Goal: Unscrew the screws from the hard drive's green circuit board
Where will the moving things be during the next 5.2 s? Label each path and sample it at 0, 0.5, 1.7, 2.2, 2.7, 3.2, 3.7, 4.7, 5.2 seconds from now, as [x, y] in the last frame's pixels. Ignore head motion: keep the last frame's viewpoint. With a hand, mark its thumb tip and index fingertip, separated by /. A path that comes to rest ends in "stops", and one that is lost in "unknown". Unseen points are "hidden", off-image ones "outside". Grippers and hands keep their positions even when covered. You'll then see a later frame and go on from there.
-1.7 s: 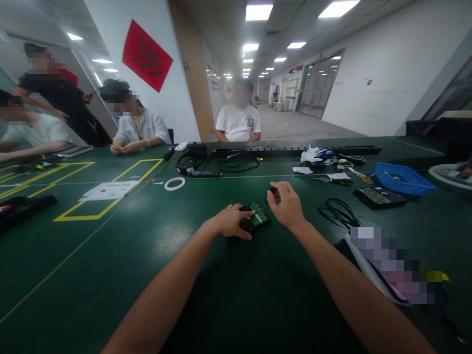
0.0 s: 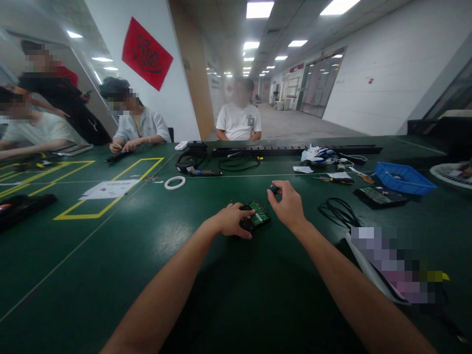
left hand: [251, 239]/[254, 210] [251, 239]/[255, 211] [252, 239]/[255, 210] [251, 239]/[254, 210] [239, 208]/[239, 201] [234, 199]/[232, 198] [230, 199]/[229, 201] [241, 206]/[242, 204] [243, 206]/[243, 206]

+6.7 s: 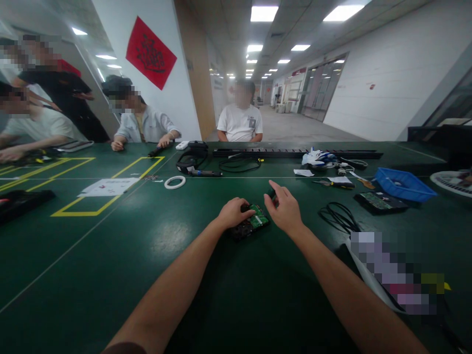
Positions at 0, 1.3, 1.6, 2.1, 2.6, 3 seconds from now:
right hand: [268, 196]/[270, 182] [269, 196]/[269, 183] [271, 194]/[270, 189] [274, 191]/[266, 194] [276, 188]/[266, 193] [276, 188]/[264, 193]

